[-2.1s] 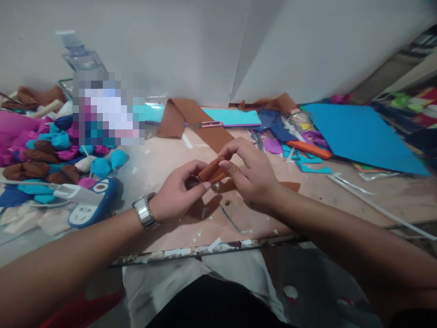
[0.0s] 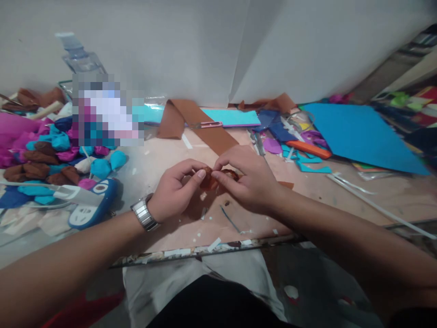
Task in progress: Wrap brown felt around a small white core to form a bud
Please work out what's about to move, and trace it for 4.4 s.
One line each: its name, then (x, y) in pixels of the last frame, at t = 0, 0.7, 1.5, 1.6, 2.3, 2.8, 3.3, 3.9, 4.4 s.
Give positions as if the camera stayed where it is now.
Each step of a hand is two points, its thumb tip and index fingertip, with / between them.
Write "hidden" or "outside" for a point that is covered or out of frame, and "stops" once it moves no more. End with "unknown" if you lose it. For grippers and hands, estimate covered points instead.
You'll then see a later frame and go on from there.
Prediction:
left hand: (209, 171)/(212, 175) (210, 176)/(220, 170) (210, 177)/(206, 169) (210, 176)/(206, 168) (208, 176)/(207, 172) (209, 176)/(209, 171) (211, 175)/(208, 169) (208, 171)/(203, 163) (209, 175)/(208, 166)

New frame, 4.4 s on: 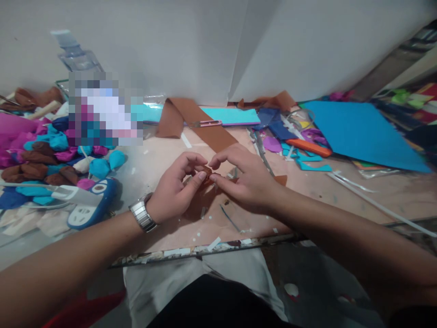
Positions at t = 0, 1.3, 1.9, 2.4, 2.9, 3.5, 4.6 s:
partly rolled brown felt strip: (206, 175) (210, 168) (207, 171) (212, 165) (208, 171) (208, 172) (206, 176)
right hand: (213, 175)/(211, 170) (218, 166)/(217, 160) (212, 176)/(212, 169) (221, 161)/(221, 154) (213, 175)/(209, 171) (213, 174)/(212, 170) (213, 172)/(213, 174)

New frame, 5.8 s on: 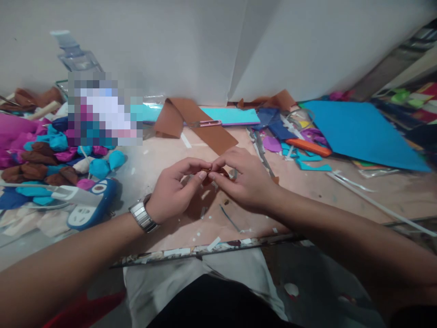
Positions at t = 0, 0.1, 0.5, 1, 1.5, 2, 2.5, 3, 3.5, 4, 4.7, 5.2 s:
partly rolled brown felt strip: (208, 175) (207, 175) (206, 173) (206, 175) (207, 175) (206, 171) (207, 174) (206, 172) (207, 179) (205, 178) (208, 180) (211, 183)
left hand: (208, 174)/(211, 168) (208, 175)/(212, 168) (207, 174)/(210, 168) (205, 171)/(206, 166) (206, 172)/(204, 166) (208, 175)/(207, 165) (208, 175)/(209, 168) (208, 173)/(205, 165) (211, 175)/(207, 168) (208, 171)/(204, 164) (207, 172)/(206, 169) (209, 176)/(208, 173)

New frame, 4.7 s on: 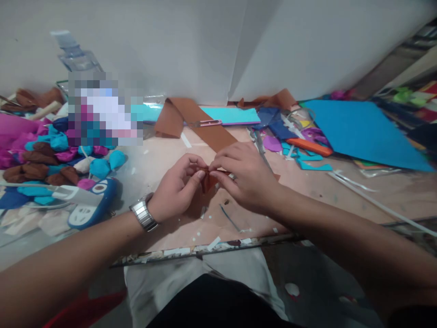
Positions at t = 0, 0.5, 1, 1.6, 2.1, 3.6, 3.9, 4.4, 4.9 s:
partly rolled brown felt strip: (208, 179) (211, 183) (211, 184) (211, 185) (203, 176) (207, 172) stops
left hand: (207, 172)/(206, 168) (209, 176)/(208, 172) (209, 178)/(209, 174) (208, 177)/(212, 166) (211, 181)/(212, 150) (209, 177)/(206, 167) (209, 176)/(206, 166) (210, 178)/(207, 168) (206, 170)/(203, 164)
right hand: (214, 172)/(212, 172) (215, 173)/(213, 174) (212, 174)/(213, 173) (211, 174)/(211, 173) (211, 177)/(203, 174) (212, 173)/(215, 173) (210, 173)/(213, 172) (212, 172)/(213, 174) (213, 172)/(209, 171)

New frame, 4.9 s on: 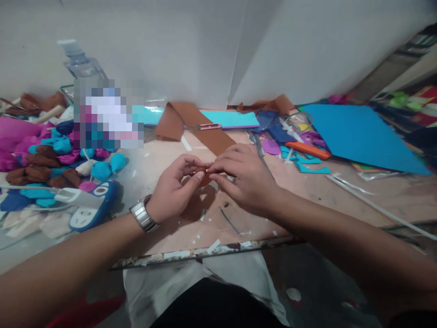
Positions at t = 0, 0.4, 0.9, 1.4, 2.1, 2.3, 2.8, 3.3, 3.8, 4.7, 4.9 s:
partly rolled brown felt strip: (206, 176) (207, 175) (206, 174) (208, 173) (206, 177) (206, 177) (207, 180) (206, 176) (205, 176) (210, 187) (210, 175)
left hand: (206, 173)/(203, 167) (206, 175)/(205, 170) (205, 176)/(208, 168) (208, 176)/(207, 168) (206, 173)/(205, 169) (206, 173)/(207, 170) (206, 176)/(208, 174) (207, 174)/(207, 169) (205, 175)/(206, 167) (210, 182)/(207, 154) (207, 176)/(204, 155)
right hand: (213, 175)/(209, 174) (213, 174)/(212, 176) (212, 176)/(212, 177) (212, 175)/(215, 176) (211, 175)/(212, 171) (211, 174)/(212, 172) (212, 176)/(212, 177) (211, 177)/(210, 175) (213, 175)/(212, 176) (212, 181)/(199, 175) (214, 176)/(206, 172)

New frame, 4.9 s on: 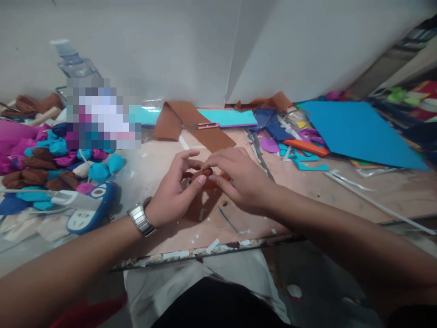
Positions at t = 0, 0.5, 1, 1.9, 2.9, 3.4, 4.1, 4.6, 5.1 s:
left hand: (205, 176)/(201, 154) (202, 166)/(195, 172) (202, 171)/(193, 162) (202, 171)/(204, 164) (206, 174)/(200, 161) (208, 176)/(200, 159) (210, 180)/(203, 160) (204, 180)/(198, 158) (208, 180)/(202, 164)
right hand: (212, 176)/(204, 172) (213, 168)/(212, 160) (213, 166)/(211, 159) (208, 176)/(211, 171) (209, 174)/(204, 165) (210, 179)/(202, 175) (214, 168)/(208, 160) (216, 166)/(210, 158) (210, 182)/(197, 178)

